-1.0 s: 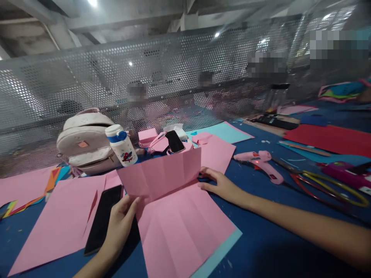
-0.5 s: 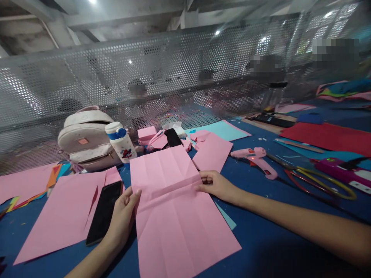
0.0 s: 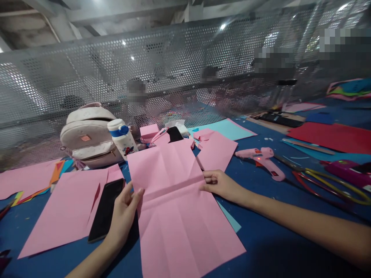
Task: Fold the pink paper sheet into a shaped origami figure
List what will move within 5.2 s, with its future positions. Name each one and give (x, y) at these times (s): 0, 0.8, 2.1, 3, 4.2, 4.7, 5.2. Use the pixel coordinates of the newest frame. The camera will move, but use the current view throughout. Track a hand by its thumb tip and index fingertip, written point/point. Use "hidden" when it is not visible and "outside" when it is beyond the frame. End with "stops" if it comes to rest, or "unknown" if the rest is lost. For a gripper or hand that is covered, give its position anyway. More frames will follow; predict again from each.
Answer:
creased pink paper sheet: (179, 208) (184, 213) (188, 229) (190, 242) (190, 250) (196, 261) (195, 253)
left hand: (145, 188)/(144, 179) (156, 197)/(156, 198) (158, 207)/(164, 186) (152, 203)/(160, 203) (155, 221)/(161, 235) (153, 241)/(172, 252) (167, 235)/(167, 196)
right hand: (198, 190)/(194, 185) (196, 184)/(201, 188) (197, 198)/(191, 180) (209, 195)/(197, 195) (217, 192)/(202, 198) (200, 223)/(183, 207) (197, 220)/(178, 203)

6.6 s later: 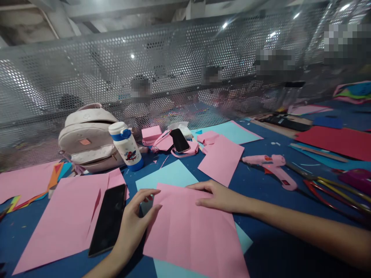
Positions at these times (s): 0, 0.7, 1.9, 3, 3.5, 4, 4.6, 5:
creased pink paper sheet: (194, 230) (180, 183) (169, 188) (176, 190) (178, 193) (178, 194) (176, 191) (172, 186)
left hand: (159, 202)/(159, 193) (158, 198)/(151, 177) (143, 197)/(141, 191) (149, 203)/(149, 181) (151, 211)/(161, 207) (153, 215)/(162, 210) (171, 237)/(179, 214) (164, 209)/(171, 204)
right hand: (196, 204)/(182, 190) (193, 198)/(187, 184) (202, 192)/(201, 190) (205, 192)/(218, 197) (208, 201)/(217, 206) (209, 203)/(214, 209) (201, 202)/(192, 185) (188, 204)/(185, 200)

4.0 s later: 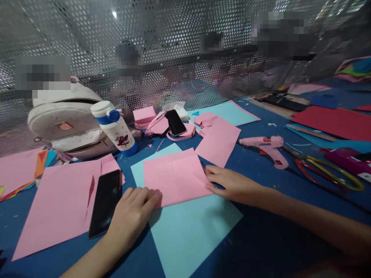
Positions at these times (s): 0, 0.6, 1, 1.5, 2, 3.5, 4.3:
creased pink paper sheet: (176, 178) (174, 176) (169, 172) (167, 168) (163, 169) (177, 170) (182, 176)
left hand: (152, 199)/(160, 193) (170, 217)/(177, 196) (163, 194)/(169, 188) (163, 183)/(170, 181) (145, 171)/(148, 175) (139, 172)/(142, 174) (151, 146)/(148, 147)
right hand: (206, 185)/(211, 190) (200, 186)/(191, 170) (186, 187)/(183, 184) (175, 182)/(173, 180) (176, 164)/(176, 168) (219, 156)/(220, 161) (197, 146)/(202, 152)

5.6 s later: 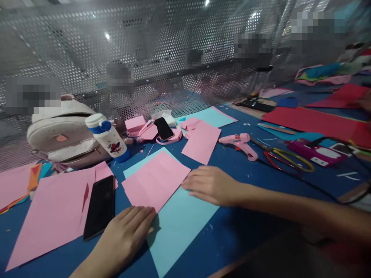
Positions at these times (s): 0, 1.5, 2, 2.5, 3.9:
creased pink paper sheet: (155, 181) (154, 177) (160, 170) (164, 201) (171, 209)
white tissue: (162, 115) (162, 115) (162, 115) (162, 115) (154, 119)
left hand: (150, 225)/(157, 212) (152, 213)/(162, 190) (140, 178)/(146, 182) (131, 168)/(138, 154) (143, 177)/(143, 160)
right hand: (190, 193)/(182, 188) (184, 163)/(185, 167) (191, 149)/(189, 154) (185, 153)/(194, 158) (147, 110)/(148, 115)

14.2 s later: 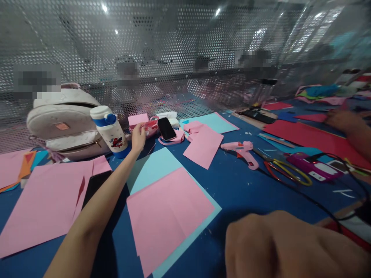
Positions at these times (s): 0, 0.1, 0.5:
white tissue: hidden (197, 260) (163, 137)

